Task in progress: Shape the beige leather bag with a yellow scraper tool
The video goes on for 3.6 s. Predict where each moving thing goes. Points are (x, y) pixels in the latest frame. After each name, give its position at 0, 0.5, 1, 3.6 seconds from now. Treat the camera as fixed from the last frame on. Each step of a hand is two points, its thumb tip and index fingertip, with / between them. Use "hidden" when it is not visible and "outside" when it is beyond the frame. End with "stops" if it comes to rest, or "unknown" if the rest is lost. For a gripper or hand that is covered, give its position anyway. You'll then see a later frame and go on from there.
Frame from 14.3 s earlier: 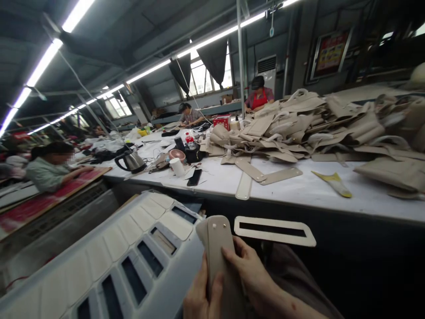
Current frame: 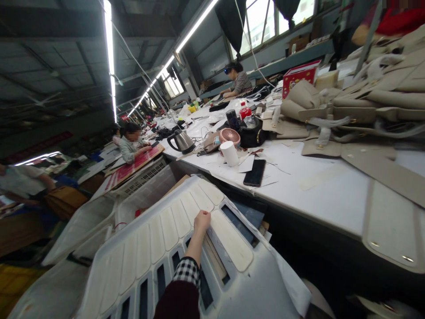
cream rounded base panel: (229, 239) (230, 239) (225, 248) outside
left hand: (211, 212)/(208, 214) (220, 218)/(225, 216) (215, 224)/(216, 220) unknown

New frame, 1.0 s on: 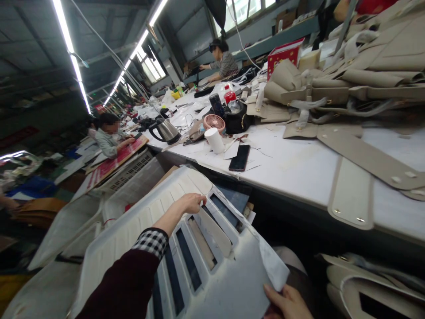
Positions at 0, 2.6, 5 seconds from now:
cream rounded base panel: (213, 230) (328, 299) outside

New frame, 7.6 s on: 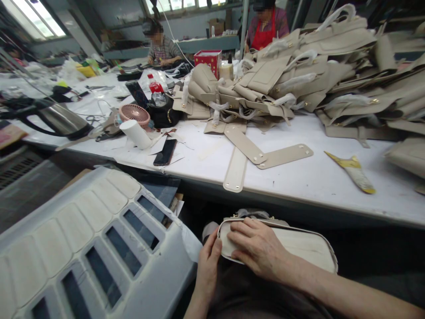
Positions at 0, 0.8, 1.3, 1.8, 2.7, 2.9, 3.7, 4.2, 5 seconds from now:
right hand: (232, 252)/(232, 245) (233, 249)/(235, 248) (234, 250)/(235, 245) (234, 251)/(232, 243) (234, 252)/(230, 240) (234, 252)/(230, 240) (235, 252)/(233, 239) (239, 248)/(236, 237) (309, 229)/(291, 235)

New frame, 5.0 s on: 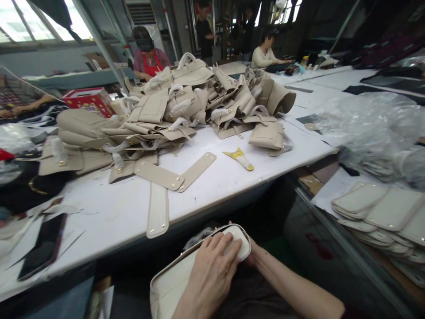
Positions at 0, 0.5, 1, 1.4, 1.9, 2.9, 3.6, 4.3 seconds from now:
left hand: (236, 258)/(244, 244) (242, 257)/(247, 252) (229, 257)/(242, 248) (227, 241)/(238, 234) (233, 226)/(240, 230) (231, 227)/(239, 230) (228, 229)/(238, 230) (201, 246)/(204, 232)

